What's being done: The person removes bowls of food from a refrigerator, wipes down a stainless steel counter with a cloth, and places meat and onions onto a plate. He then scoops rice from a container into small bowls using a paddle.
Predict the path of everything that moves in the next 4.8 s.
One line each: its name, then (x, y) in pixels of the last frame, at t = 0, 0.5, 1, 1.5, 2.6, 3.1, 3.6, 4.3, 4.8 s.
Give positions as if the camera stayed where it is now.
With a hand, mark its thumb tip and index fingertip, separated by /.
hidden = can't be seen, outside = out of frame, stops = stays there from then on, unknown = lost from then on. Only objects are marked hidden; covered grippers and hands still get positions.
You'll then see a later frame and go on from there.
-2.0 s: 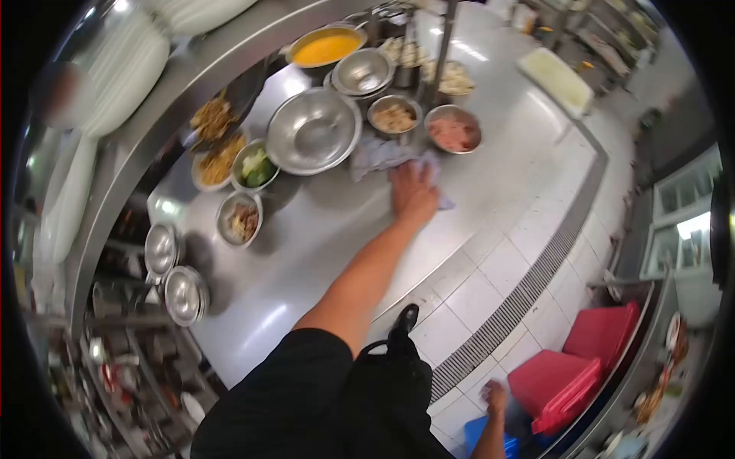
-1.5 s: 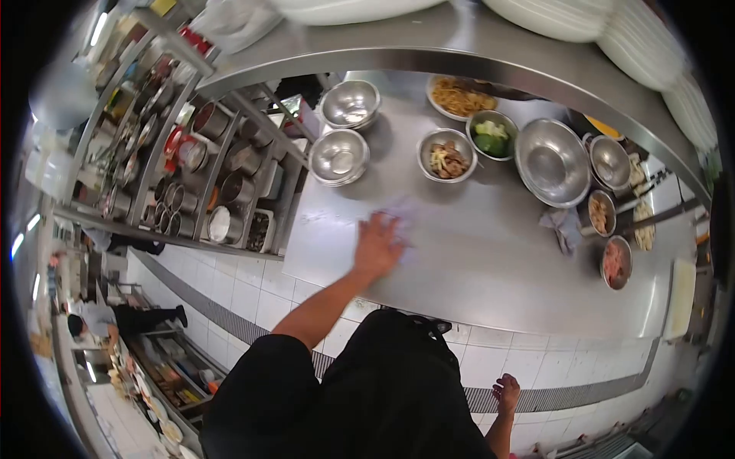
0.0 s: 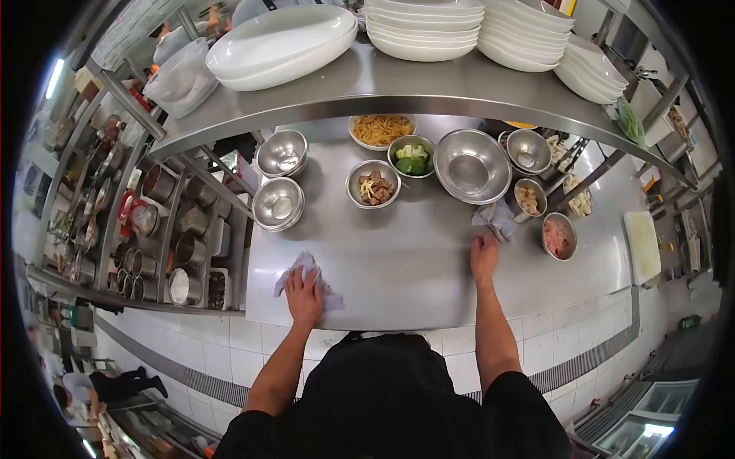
white plate of fried noodles: (381, 129) (381, 129) (381, 129) (381, 129) hidden (308, 178) (196, 434) outside outside
left hand: (318, 283)/(314, 268) (319, 283)/(316, 267) (321, 273)/(316, 259) (348, 143)/(347, 147) (344, 140)/(346, 139) (282, 221)/(291, 214) (224, 455)/(223, 448) outside outside/(287, 458)
right hand: (476, 237)/(479, 232) (472, 241)/(474, 236) (472, 241)/(474, 237) (473, 239)/(476, 234) (472, 237)/(476, 233) (466, 242)/(468, 235) (291, 330)/(291, 328) (276, 382)/(277, 369) (276, 365)/(277, 361)

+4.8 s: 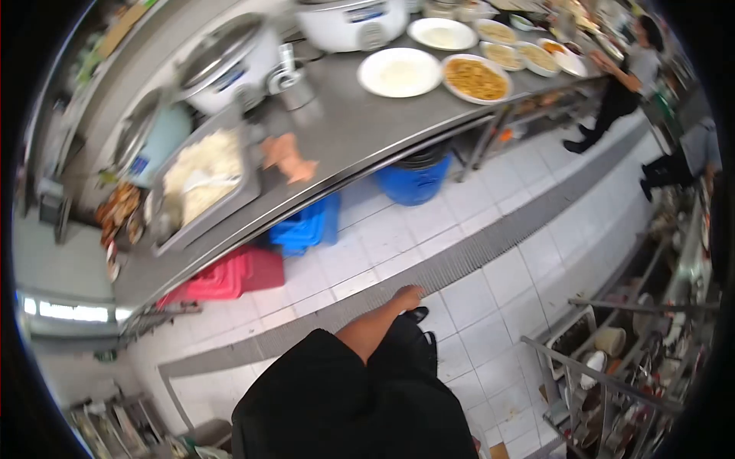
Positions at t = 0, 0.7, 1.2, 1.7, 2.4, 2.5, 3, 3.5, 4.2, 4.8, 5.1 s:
white rice paddle: (209, 180) (209, 180) (209, 180) (209, 180) (206, 179) (203, 173) (172, 186) (173, 224) (175, 218) (168, 187) (184, 217)
small steel bowl: (164, 213) (164, 213) (172, 197) (218, 131) (199, 125) (189, 102) (145, 208) (152, 213) (139, 214) (153, 212) (150, 221)
left hand: (416, 296)/(421, 290) (158, 261)/(172, 269) (156, 211)/(157, 209) (196, 133)/(198, 123) (185, 103)/(193, 93) (167, 104)/(172, 91) (138, 222)/(137, 215) (145, 231)/(145, 225) (130, 230)/(127, 218) (143, 230)/(137, 218) (143, 238)/(134, 230)
right hand: (459, 440)/(461, 433) (430, 385)/(433, 377) (306, 315)/(312, 311) (208, 249)/(211, 242) (207, 177)/(205, 170) (202, 176)/(201, 169) (168, 188)/(170, 178) (167, 224)/(170, 217) (166, 223)/(173, 219) (163, 193)/(166, 181) (178, 217)/(183, 211)

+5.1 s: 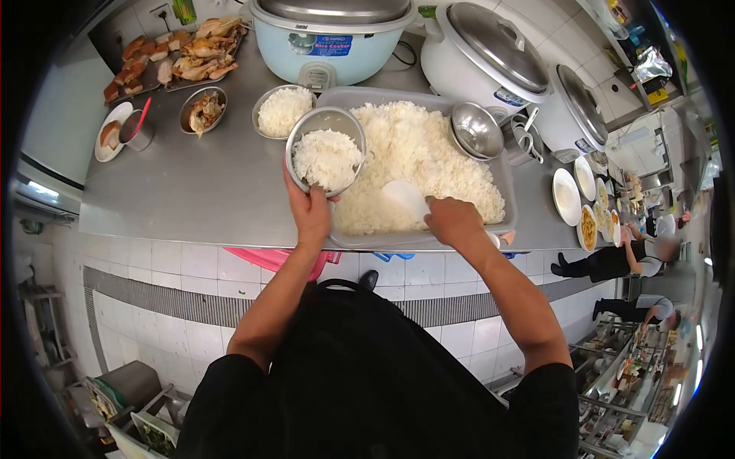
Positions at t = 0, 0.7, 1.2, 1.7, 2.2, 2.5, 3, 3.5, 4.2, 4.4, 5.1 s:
white rice paddle: (426, 210) (398, 204) (416, 154) (460, 164) (511, 242) (528, 259) (490, 221) (402, 129) (397, 201) (415, 177) (428, 171)
small steel bowl: (326, 153) (318, 131) (390, 148) (315, 103) (282, 101) stops
small steel bowl: (477, 131) (477, 131) (477, 131) (477, 131) (477, 131) (477, 131) (519, 106) (328, 99) (331, 98) (344, 112) (343, 113)
left hand: (318, 182)/(293, 148) (310, 159)/(286, 126) (377, 158)/(370, 132) (294, 109)/(295, 96) (259, 85)/(256, 88) (453, 108)/(440, 103) (490, 79)/(496, 67) (318, 130)/(301, 109) (319, 128)/(302, 101) (319, 133)/(304, 96) (328, 143)/(304, 105)
right hand: (433, 212)/(436, 206) (390, 204)/(398, 208) (437, 174)/(435, 139) (453, 187)/(462, 159) (503, 254)/(504, 243) (522, 263)/(518, 261) (496, 229)/(500, 221) (409, 129)/(408, 121) (394, 205)/(393, 198) (413, 184)/(412, 174) (436, 175)/(433, 159)

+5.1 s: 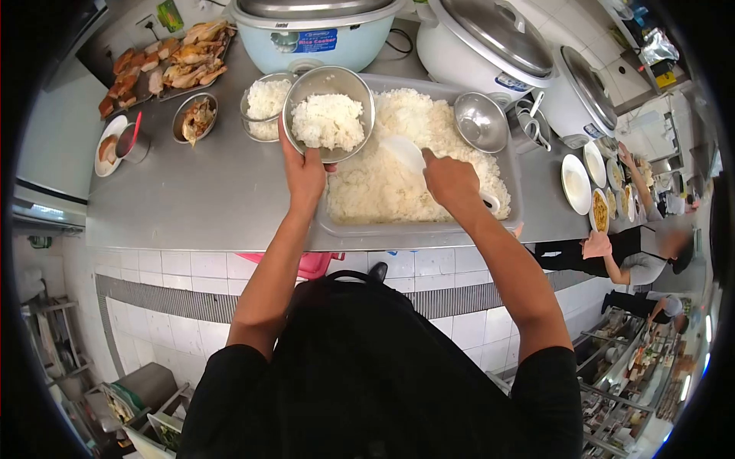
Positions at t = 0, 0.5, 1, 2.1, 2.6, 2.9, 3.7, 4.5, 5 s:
white rice paddle: (426, 166) (394, 205) (453, 138) (398, 202) (446, 139) (429, 129) (381, 202) (418, 165) (487, 232)
small steel bowl: (328, 114) (322, 114) (360, 138) (261, 193) (342, 154) (386, 134) (263, 200) (222, 162) (219, 154)
left hand: (316, 146)/(288, 108) (310, 148)/(279, 112) (334, 149)/(322, 108) (247, 231)/(228, 197) (320, 178)/(310, 141) (372, 153)/(358, 121) (249, 238)/(230, 204) (211, 187)/(200, 175) (460, 113)/(445, 108)
right hand: (435, 170)/(431, 153) (386, 204)/(392, 204) (454, 147)/(449, 127) (385, 203)/(391, 204) (452, 151)/(445, 126) (447, 155)/(443, 124) (393, 204)/(393, 205) (425, 194)/(429, 160) (486, 246)/(488, 235)

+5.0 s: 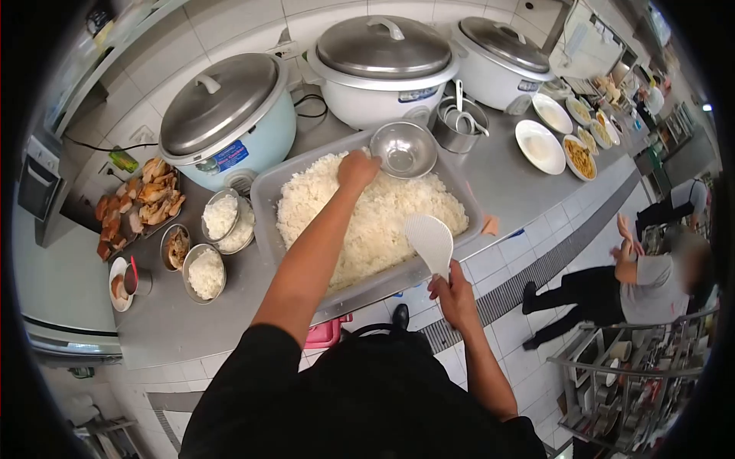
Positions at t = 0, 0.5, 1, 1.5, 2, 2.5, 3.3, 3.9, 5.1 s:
white rice paddle: (436, 258) (400, 231) (369, 250) (363, 258) (366, 171) (347, 242) (348, 192) (338, 219) (325, 194)
small steel bowl: (403, 150) (268, 191) (249, 231) (238, 228) (282, 225) (255, 224) (319, 228) (232, 260) (301, 207)
left hand: (373, 156)/(361, 157) (263, 217)/(256, 203) (251, 259)/(238, 246) (240, 257)/(216, 241) (276, 250)/(256, 225) (256, 255)/(229, 236) (300, 247)/(286, 222) (228, 291)/(213, 269) (285, 234)/(269, 207)
right hand: (438, 273)/(440, 259) (403, 233)/(399, 217) (359, 254)/(361, 252) (339, 269)/(348, 263) (357, 183)/(358, 163) (339, 251)/(339, 241) (355, 203)/(341, 184) (340, 221)/(338, 211) (341, 222)/(319, 193)

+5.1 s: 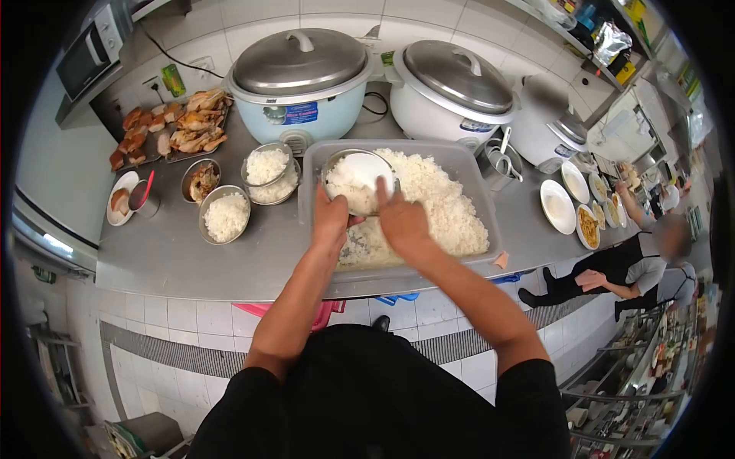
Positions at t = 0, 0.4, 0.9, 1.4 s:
white rice paddle: (378, 180) (388, 173) (379, 231) (379, 231)
small steel bowl: (359, 182) (316, 187) (271, 255) (273, 247)
left hand: (344, 199)/(334, 170) (301, 212)/(291, 190) (260, 282)/(252, 267) (367, 325)/(362, 323)
right hand: (397, 205)/(386, 174) (386, 207)/(393, 174) (472, 308)/(471, 311) (433, 438)/(427, 436)

